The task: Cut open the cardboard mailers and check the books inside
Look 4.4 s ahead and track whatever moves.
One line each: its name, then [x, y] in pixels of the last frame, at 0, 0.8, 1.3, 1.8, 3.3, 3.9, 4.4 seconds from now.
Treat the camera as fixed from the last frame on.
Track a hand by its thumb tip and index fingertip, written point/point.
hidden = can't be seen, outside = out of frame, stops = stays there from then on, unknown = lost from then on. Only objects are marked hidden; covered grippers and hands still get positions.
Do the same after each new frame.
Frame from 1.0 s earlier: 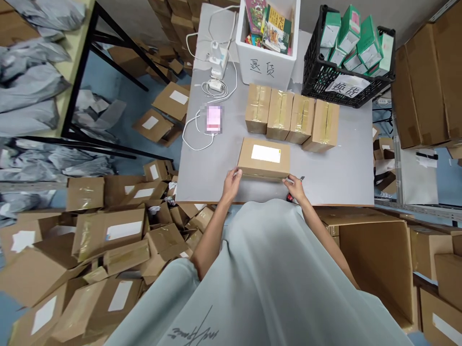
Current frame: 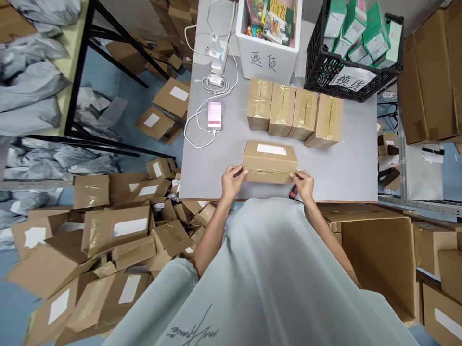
cardboard mailer with white label: [269, 162] [266, 169] [268, 169] [272, 166] [260, 169] [266, 169] [284, 169]
left hand: [246, 171]/[245, 166] [242, 184]/[243, 181] [242, 166]/[244, 171] [251, 167]/[254, 170] [236, 166]/[239, 172] [239, 167]/[239, 169] [270, 171]/[272, 171]
right hand: [292, 174]/[290, 175] [289, 187]/[286, 188] [291, 176]/[293, 175] [281, 173]/[283, 167] [281, 177]/[279, 172] [293, 175]/[291, 175] [296, 174]/[297, 168]

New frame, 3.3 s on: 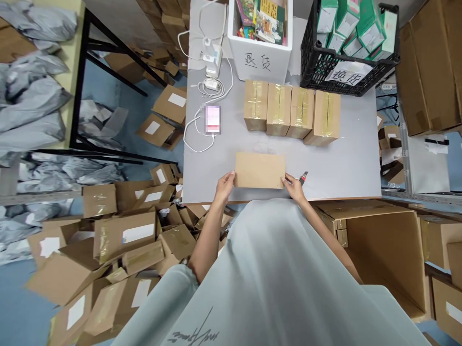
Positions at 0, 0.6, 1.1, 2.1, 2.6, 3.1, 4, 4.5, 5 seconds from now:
cardboard mailer with white label: [260, 170] [267, 170] [284, 169] [287, 161] [263, 172] [260, 173] [260, 173] [260, 173] [264, 171]
red and black utility knife: [302, 179] [302, 179] [302, 179] [302, 179] [302, 179] [302, 179] [302, 179] [302, 179] [318, 148]
row of four taped cardboard mailers: [291, 112] [291, 112] [291, 112] [291, 112] [291, 112] [290, 108] [330, 104] [336, 101] [336, 101]
left hand: [236, 169]/[240, 174] [239, 169]/[240, 171] [270, 171]/[272, 171] [257, 172]/[257, 164] [246, 169]/[243, 169] [246, 112]/[239, 113] [293, 108]/[288, 106] [271, 129]/[263, 125] [248, 149]/[248, 157]
right hand: [282, 177]/[279, 172] [294, 174]/[292, 174] [296, 173]/[297, 167] [311, 162]/[310, 161] unknown

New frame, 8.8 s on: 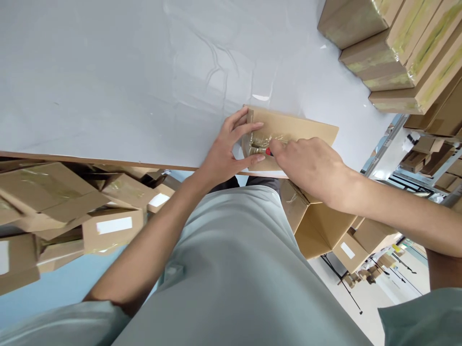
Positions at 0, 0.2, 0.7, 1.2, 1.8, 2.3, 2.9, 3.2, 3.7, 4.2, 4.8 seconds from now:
cardboard mailer with white label: [290, 140] [291, 141] [286, 138] [260, 140] [296, 148] [313, 151] [318, 151] [319, 151] [321, 154] [320, 159] [328, 154]
red and black utility knife: [269, 151] [286, 150] [337, 153] [353, 157] [351, 168] [348, 165] [299, 187] [296, 186] [294, 185] [295, 197] [313, 211]
left hand: [263, 163]/[261, 126] [263, 161]/[260, 127] [260, 161]/[256, 122] [232, 158]/[217, 116] [249, 148]/[238, 116] [290, 146]/[282, 137] [287, 151]/[284, 139] [284, 149]/[287, 140] [291, 150]/[291, 143] [293, 153]/[292, 146] [299, 150]/[297, 142]
right hand: [269, 168]/[274, 155] [290, 164]/[293, 156] [337, 159]/[341, 155] [343, 160]/[344, 164] [336, 159]/[332, 166] [338, 160]/[334, 157] [302, 194]/[293, 177] [299, 193]/[291, 175] [300, 201]/[297, 179] [300, 207]/[294, 191] [316, 220]/[308, 210]

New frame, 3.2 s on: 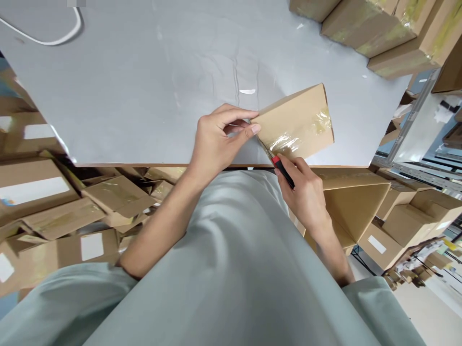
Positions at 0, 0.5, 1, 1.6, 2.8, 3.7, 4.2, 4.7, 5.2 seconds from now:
cardboard mailer with white label: [294, 125] [294, 127] [294, 132] [300, 125] [269, 127] [260, 127] [262, 129] [264, 128] [223, 134]
red and black utility knife: [279, 164] [278, 164] [283, 177] [301, 188] [309, 155] [298, 154] [298, 158] [330, 172] [279, 144]
left hand: [258, 128]/[258, 119] [262, 127]/[261, 121] [263, 130]/[263, 123] [266, 125]/[266, 118] [305, 120]/[314, 112] [306, 111]/[304, 110] [304, 117]/[303, 116] [304, 118]/[303, 117] [159, 78]/[171, 86]
right hand: [282, 170]/[273, 155] [284, 178]/[282, 158] [288, 185]/[283, 172] [303, 196]/[297, 189] [302, 152]/[296, 163] [296, 157]/[301, 145] [301, 170]/[300, 164] [321, 171]/[314, 169] [268, 131]/[270, 142]

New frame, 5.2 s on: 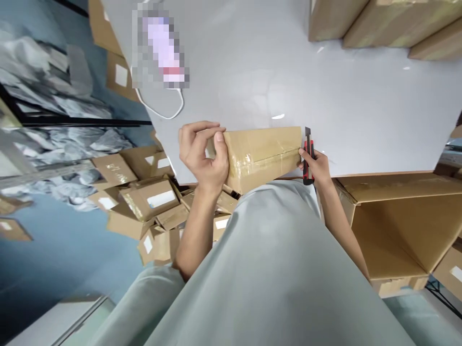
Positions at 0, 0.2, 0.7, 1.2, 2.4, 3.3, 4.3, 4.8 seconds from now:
cardboard mailer with white label: [260, 157] [282, 154] [307, 144] [306, 144] [310, 143] [324, 143] [320, 146] [316, 144]
red and black utility knife: [308, 157] [332, 153] [371, 138] [297, 153] [291, 152] [384, 144] [375, 151] [351, 154]
left hand: [219, 133]/[226, 132] [230, 138]/[241, 133] [276, 137]/[278, 123] [287, 164]/[283, 141] [286, 163]/[284, 139] [302, 158]/[299, 137] [283, 155]/[275, 140] [287, 157]/[285, 125]
right hand: [297, 147]/[300, 155] [318, 146]/[322, 152] [359, 137]/[358, 137] [307, 155]/[309, 155] [287, 160]/[296, 157] [386, 147]/[391, 147] [355, 150]/[359, 151] [343, 153]/[348, 142]

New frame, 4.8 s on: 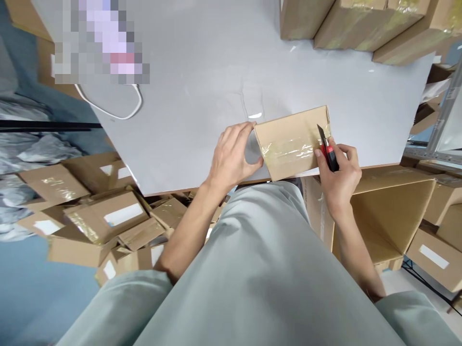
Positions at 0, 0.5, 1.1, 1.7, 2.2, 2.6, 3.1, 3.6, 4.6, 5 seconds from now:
cardboard mailer with white label: [294, 142] [294, 142] [291, 144] [291, 142] [291, 144] [292, 147] [291, 145] [274, 143] [271, 139] [271, 144]
red and black utility knife: [328, 151] [328, 149] [330, 156] [273, 169] [267, 167] [273, 181] [351, 162] [318, 167] [315, 164] [308, 164]
left hand: [266, 157]/[261, 123] [267, 154]/[260, 123] [260, 156]/[254, 120] [256, 131]/[258, 129] [256, 132]/[257, 128] [257, 129]/[260, 128] [268, 125]/[268, 121] [314, 127]/[324, 118] [316, 126]/[321, 122] [324, 126]/[319, 127]
right hand: [320, 150]/[325, 139] [319, 151]/[325, 137] [320, 165]/[329, 140] [275, 180]/[274, 156] [269, 186]/[274, 165] [280, 199]/[279, 176] [338, 166]/[337, 172] [310, 163]/[307, 175] [315, 173]/[312, 161] [307, 175]/[312, 158]

